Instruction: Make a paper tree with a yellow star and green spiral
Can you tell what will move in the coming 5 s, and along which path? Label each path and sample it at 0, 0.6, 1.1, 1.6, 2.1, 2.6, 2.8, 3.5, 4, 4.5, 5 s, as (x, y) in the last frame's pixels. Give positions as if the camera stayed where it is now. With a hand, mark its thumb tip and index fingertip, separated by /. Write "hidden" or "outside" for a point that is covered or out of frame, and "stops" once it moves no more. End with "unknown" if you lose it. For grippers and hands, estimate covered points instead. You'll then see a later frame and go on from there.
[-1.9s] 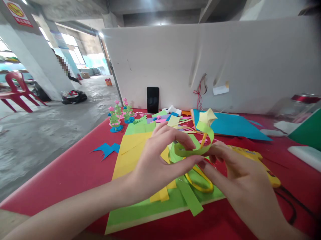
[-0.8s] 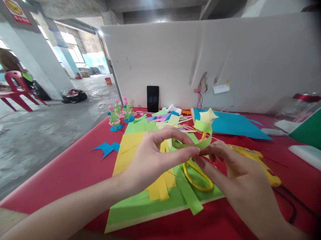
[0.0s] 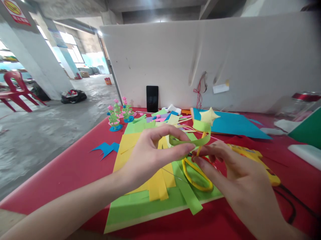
paper tree with yellow star and green spiral: (201, 136) (198, 136) (195, 136) (191, 139) (190, 138) (190, 139) (189, 139) (197, 132) (191, 137) (191, 137) (182, 141)
left hand: (193, 145)/(188, 147) (191, 142)/(186, 141) (187, 139)/(178, 129) (190, 145)/(174, 133) (190, 144)/(174, 134) (192, 145)/(175, 136) (191, 145)/(175, 136) (177, 135)/(183, 129) (181, 145)/(189, 144) (181, 141)/(190, 143) (173, 116)/(179, 120)
right hand: (198, 160)/(199, 157) (195, 161)/(195, 160) (194, 163)/(194, 163) (193, 166)/(192, 167) (192, 166)/(191, 166) (191, 167)/(190, 166) (192, 166)/(190, 166) (207, 148)/(203, 145) (204, 151)/(200, 147) (202, 151)/(200, 149) (200, 152)/(197, 148)

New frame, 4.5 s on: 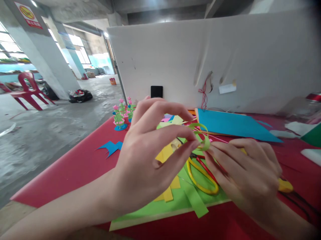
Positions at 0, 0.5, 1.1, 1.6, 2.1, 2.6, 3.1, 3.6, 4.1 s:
paper tree with yellow star and green spiral: (198, 138) (190, 142) (178, 151) (186, 149) (198, 135) (210, 137) (203, 133) (194, 139) (194, 139)
left hand: (189, 142)/(199, 145) (183, 117)/(189, 122) (154, 97)/(156, 101) (161, 108)/(163, 112) (153, 107)/(153, 112) (139, 107)/(139, 114) (158, 120)/(149, 128) (164, 118)/(168, 116) (199, 145)/(192, 121)
right hand: (209, 153)/(207, 151) (206, 154)/(203, 150) (200, 156)/(194, 154) (192, 160)/(190, 160) (203, 150)/(202, 145) (211, 147)/(212, 143) (204, 153)/(206, 148) (197, 157)/(197, 155) (193, 163)/(191, 161)

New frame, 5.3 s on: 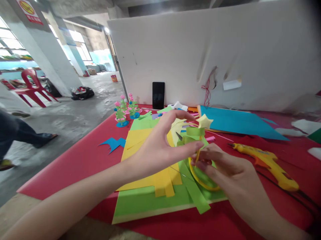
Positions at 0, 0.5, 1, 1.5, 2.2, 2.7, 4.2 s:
paper tree with yellow star and green spiral: (197, 137) (195, 137) (195, 137) (202, 131) (191, 118) (180, 106) (169, 94)
left hand: (201, 143)/(196, 120) (199, 142)/(194, 130) (199, 141)/(197, 129) (200, 139)/(188, 122) (195, 132)/(196, 134) (186, 121)/(187, 123) (173, 108)/(178, 108)
right hand: (198, 163)/(196, 160) (196, 161)/(193, 158) (196, 161)/(194, 158) (199, 154)/(199, 150) (187, 159)/(186, 158) (132, 168)/(130, 176) (153, 165)/(142, 163)

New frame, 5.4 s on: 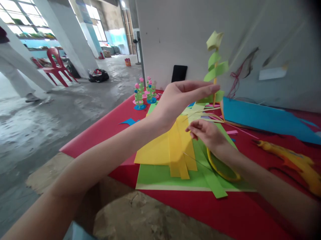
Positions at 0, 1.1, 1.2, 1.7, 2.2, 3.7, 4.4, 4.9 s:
paper tree with yellow star and green spiral: (215, 69) (221, 90) (217, 93) (228, 100) (226, 99) (211, 110) (214, 109) (211, 110)
left hand: (218, 87)/(221, 88) (223, 102)/(220, 107) (223, 103)/(221, 109) (234, 114)/(232, 116) (221, 92)/(207, 101) (227, 104)/(217, 103) (224, 116)/(217, 111) (222, 116)/(214, 114)
right hand: (188, 125)/(187, 128) (221, 108)/(218, 112) (226, 110)/(218, 112) (223, 121)/(219, 123) (221, 119)/(218, 120) (207, 130)/(206, 135) (212, 131)/(207, 135) (211, 133)/(208, 138)

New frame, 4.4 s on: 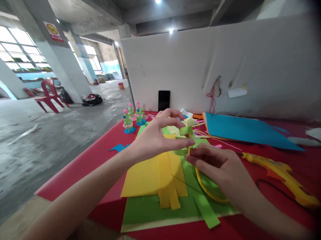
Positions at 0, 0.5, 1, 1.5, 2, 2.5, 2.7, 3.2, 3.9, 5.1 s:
paper tree with yellow star and green spiral: (187, 136) (184, 137) (203, 122) (199, 124) (196, 120) (195, 124) (198, 124) (201, 128) (208, 124) (205, 120)
left hand: (193, 142)/(188, 138) (192, 143)/(186, 140) (189, 125)/(188, 133) (198, 136)/(198, 139) (197, 134)/(196, 138) (194, 131)/(193, 133) (196, 133)/(196, 136) (198, 136)/(199, 139) (209, 149)/(204, 151) (196, 134)/(188, 141)
right hand: (188, 156)/(186, 159) (187, 158)/(187, 163) (197, 143)/(197, 142) (198, 142)/(194, 143) (203, 138)/(206, 149) (209, 145)/(205, 144) (203, 146)/(201, 135) (196, 148)/(195, 136) (203, 139)/(201, 138) (200, 143)/(199, 139)

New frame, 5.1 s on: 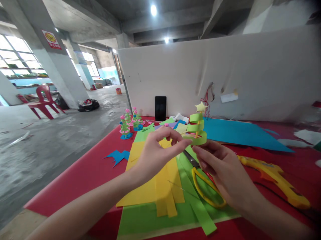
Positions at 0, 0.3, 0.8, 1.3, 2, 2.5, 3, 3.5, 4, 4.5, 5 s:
paper tree with yellow star and green spiral: (197, 126) (196, 128) (195, 128) (194, 130) (187, 127) (184, 125) (184, 128) (190, 131) (192, 130) (191, 130) (188, 130)
left hand: (189, 139)/(182, 147) (192, 143)/(185, 143) (192, 143)/(190, 143) (192, 144)/(192, 146) (188, 139)/(185, 145) (185, 139)/(183, 142) (187, 143)/(182, 146) (191, 145)/(187, 148) stops
right hand: (193, 148)/(192, 144) (193, 150)/(190, 143) (191, 151)/(189, 145) (190, 153)/(187, 149) (204, 140)/(201, 141) (192, 145)/(189, 150) (192, 148)/(190, 164) (191, 154)/(186, 157) (192, 155)/(190, 166) (191, 155)/(186, 161) (190, 155)/(186, 155)

